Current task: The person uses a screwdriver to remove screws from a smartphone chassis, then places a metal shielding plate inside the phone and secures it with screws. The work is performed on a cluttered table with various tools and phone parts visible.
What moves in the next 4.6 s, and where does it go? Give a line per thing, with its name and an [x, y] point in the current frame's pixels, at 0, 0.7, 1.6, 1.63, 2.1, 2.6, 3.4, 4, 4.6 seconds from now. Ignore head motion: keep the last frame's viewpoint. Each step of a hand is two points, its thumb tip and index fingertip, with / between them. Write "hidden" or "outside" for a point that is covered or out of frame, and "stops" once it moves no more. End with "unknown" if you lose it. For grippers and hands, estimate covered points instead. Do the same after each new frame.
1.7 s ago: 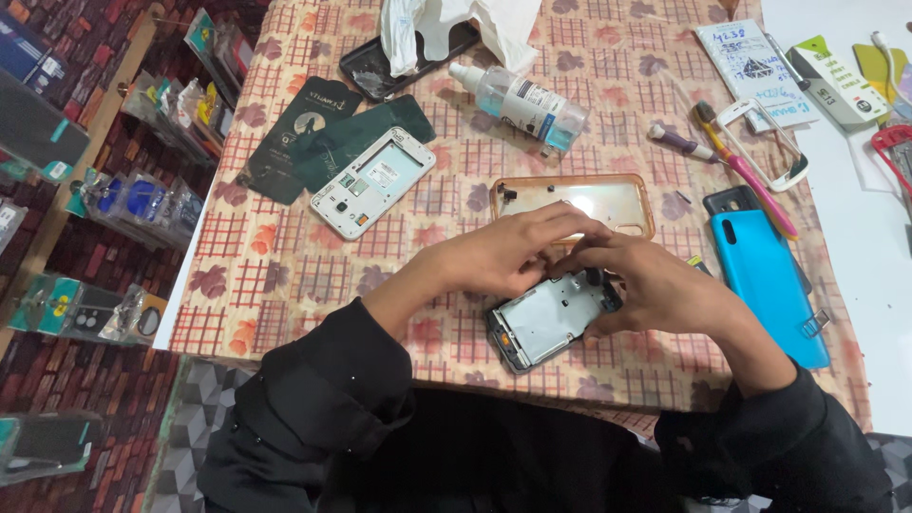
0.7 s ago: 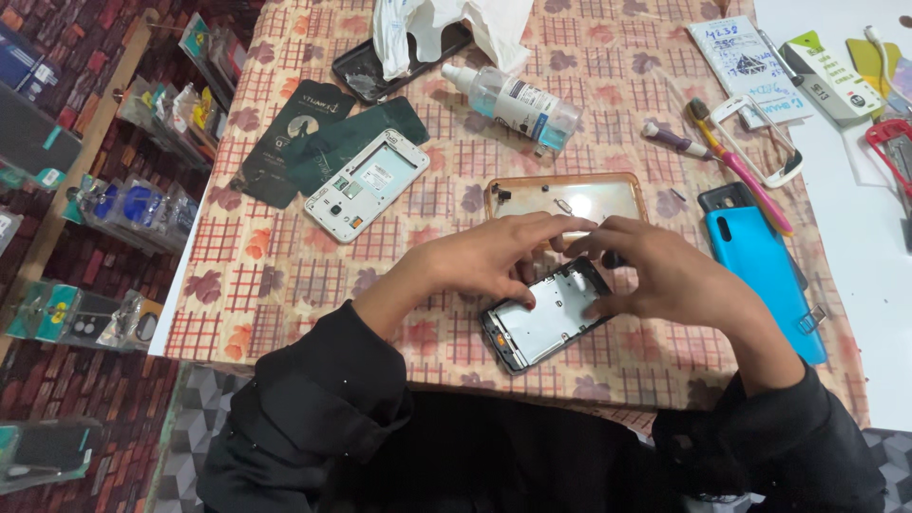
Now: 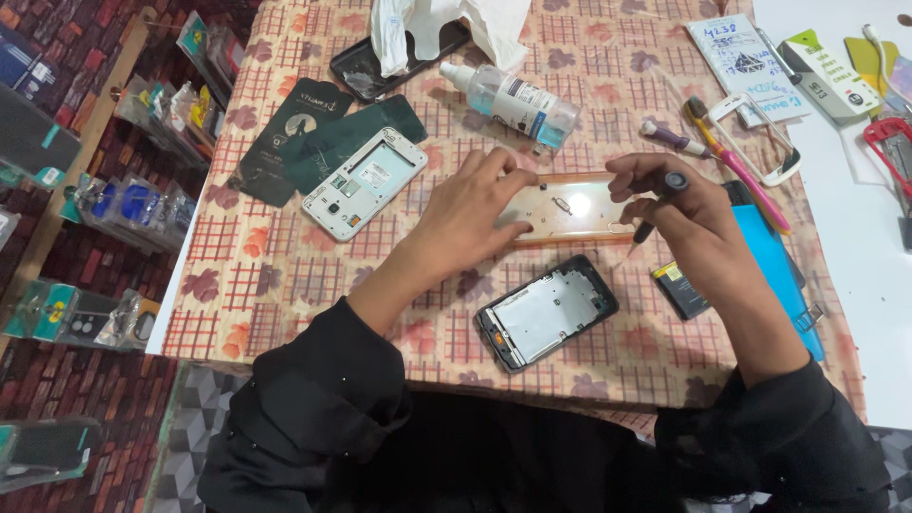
black and green screwdriver: [653, 214] [689, 180] [665, 175] [664, 175] [658, 175] [659, 172] [624, 204] [609, 214] [608, 222]
left hand: [524, 230]/[530, 182] [523, 250]/[525, 164] [524, 260]/[531, 188] [525, 260]/[532, 188] [526, 258]/[534, 186] [545, 264]/[526, 248] [541, 301]/[522, 276] stops
right hand: [646, 210]/[618, 176] [676, 181]/[671, 169] [651, 181]/[702, 125] [649, 183]/[700, 124] [649, 196]/[694, 112] [649, 191]/[694, 108] [611, 226]/[661, 155] [601, 239]/[638, 172] [601, 247]/[636, 177]

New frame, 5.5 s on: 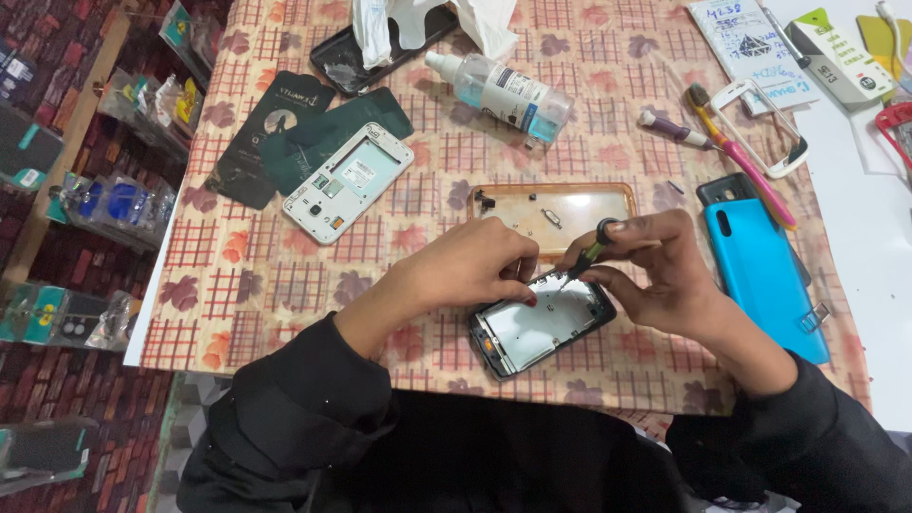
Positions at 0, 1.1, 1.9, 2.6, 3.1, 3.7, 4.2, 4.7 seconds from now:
black and green screwdriver: [587, 255] [587, 248] [594, 241] [593, 238] [603, 200] [606, 202] [595, 267] [587, 284]
left hand: [532, 303]/[515, 280] [535, 353]/[541, 308] [532, 349]/[542, 309] [511, 243]/[504, 212] [496, 265]/[509, 184] [514, 266]/[520, 213] [517, 341]/[542, 323] [514, 346]/[546, 323]
right hand: [586, 279]/[615, 229] [596, 277]/[616, 225] [596, 263]/[629, 212] [593, 260]/[614, 196] [601, 217]/[657, 169] [601, 220]/[658, 166] [594, 291]/[619, 220] [592, 312]/[599, 243]

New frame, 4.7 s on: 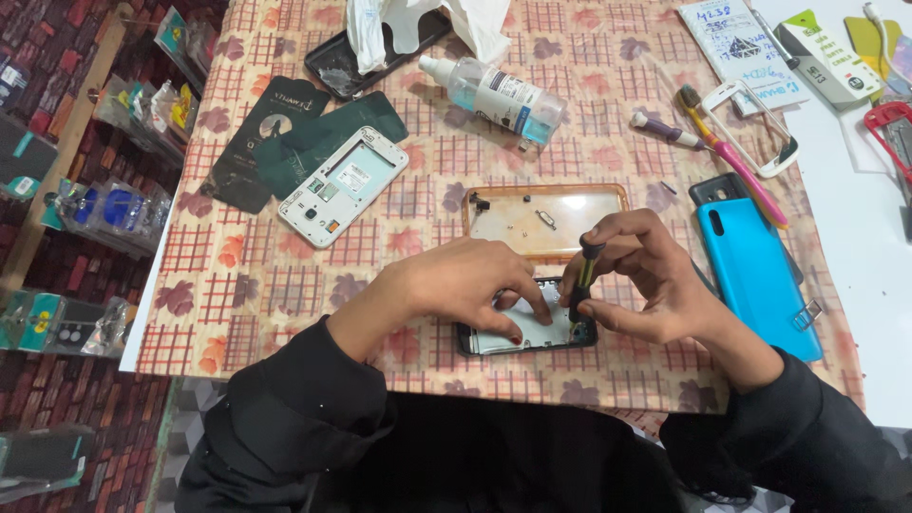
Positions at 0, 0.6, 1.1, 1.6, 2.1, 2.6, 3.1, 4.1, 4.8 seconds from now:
black and green screwdriver: [583, 282] [586, 267] [562, 275] [562, 276] [563, 276] [564, 277] [565, 285] [560, 305] [552, 305]
left hand: [512, 345]/[543, 322] [514, 341]/[545, 321] [507, 334]/[533, 309] [508, 332]/[536, 307] [508, 330]/[535, 306] [509, 332]/[530, 307] [511, 333]/[541, 310] [504, 334]/[536, 311] [511, 337]/[523, 306]
right hand: [589, 310]/[594, 241] [588, 286]/[604, 211] [566, 294]/[590, 222] [567, 299]/[586, 226] [568, 301]/[588, 226] [568, 300]/[591, 229] [570, 315]/[592, 247] [560, 329]/[596, 280] [561, 331]/[575, 279]

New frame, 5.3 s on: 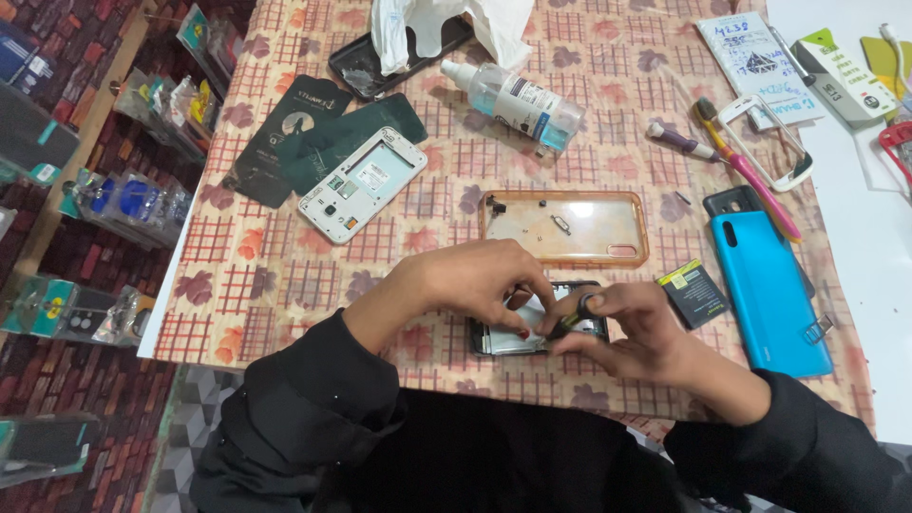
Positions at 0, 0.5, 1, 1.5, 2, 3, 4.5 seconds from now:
black and green screwdriver: [569, 321] [570, 328] [574, 303] [566, 285] [564, 277] [573, 338] [575, 297]
left hand: [518, 337]/[541, 320] [522, 333]/[551, 314] [522, 333]/[546, 313] [525, 337]/[527, 305] [522, 333]/[524, 300] [523, 334]/[543, 312] [522, 333]/[540, 307]
right hand: [567, 354]/[596, 309] [545, 354]/[593, 312] [552, 339]/[607, 280] [568, 308]/[588, 239] [564, 308]/[587, 224] [565, 361]/[584, 332] [563, 327]/[603, 268]

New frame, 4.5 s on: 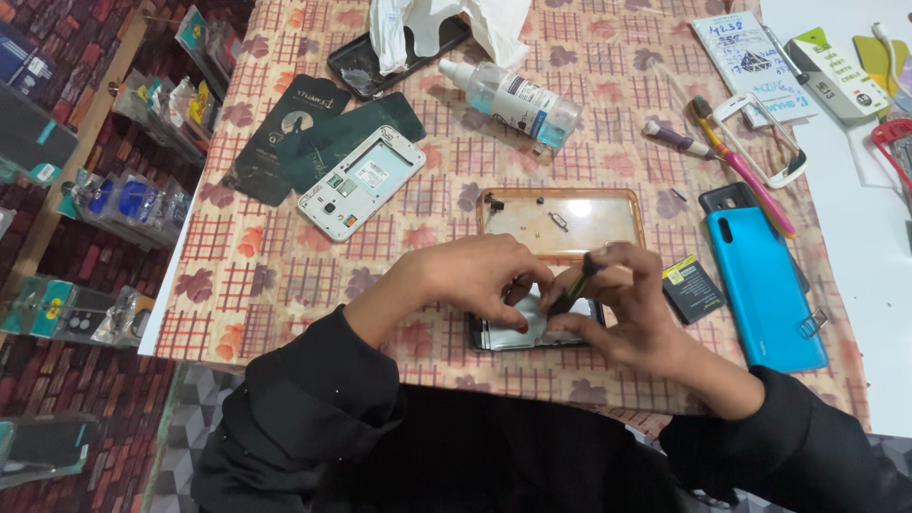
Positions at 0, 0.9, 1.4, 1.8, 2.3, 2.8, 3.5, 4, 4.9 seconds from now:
black phone chassis with silver plate: [537, 313] [537, 313] [536, 314] [539, 317] [571, 332] stops
black and green screwdriver: [570, 294] [593, 266] [629, 228] [622, 234] [603, 255] [577, 267] [568, 273] [557, 316] [560, 311]
left hand: [518, 329]/[536, 304] [503, 335]/[538, 313] [486, 323]/[503, 275] [487, 323]/[507, 272] [520, 323]/[535, 283] [530, 303]/[528, 290] [530, 304]/[526, 291] [529, 305]/[529, 290] [527, 314]/[526, 289]
right hand: [559, 324]/[598, 265] [582, 289]/[632, 214] [607, 248]/[670, 184] [602, 254]/[663, 191] [582, 279]/[643, 215] [557, 298]/[615, 234] [551, 304]/[603, 243] [548, 342]/[578, 303] [536, 343]/[548, 314]

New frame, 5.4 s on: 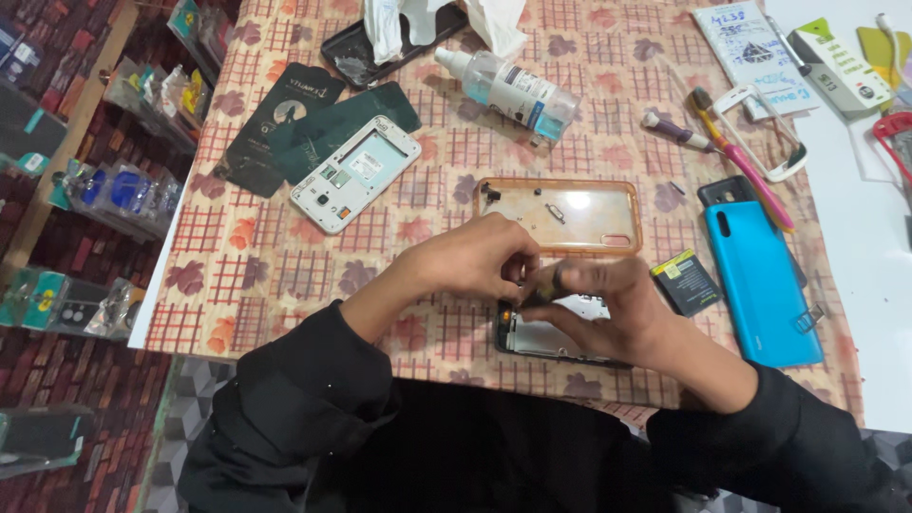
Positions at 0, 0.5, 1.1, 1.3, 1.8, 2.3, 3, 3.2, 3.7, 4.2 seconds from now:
black and green screwdriver: [543, 289] [556, 277] [540, 277] [539, 279] [552, 280] [545, 274] [557, 351] [540, 390] [556, 296] [545, 292]
left hand: [517, 294]/[519, 281] [521, 298]/[523, 279] [517, 301]/[505, 273] [515, 294]/[517, 276] [518, 298]/[521, 278] [518, 303]/[503, 271] [524, 304]/[523, 279] stops
right hand: [534, 324]/[561, 275] [542, 305]/[585, 256] [551, 296]/[575, 251] [538, 312]/[560, 264] [531, 314]/[563, 252] [546, 303]/[575, 251] [546, 359]/[536, 323] [561, 416]/[558, 420] [559, 321]/[588, 287] [540, 320]/[560, 278]

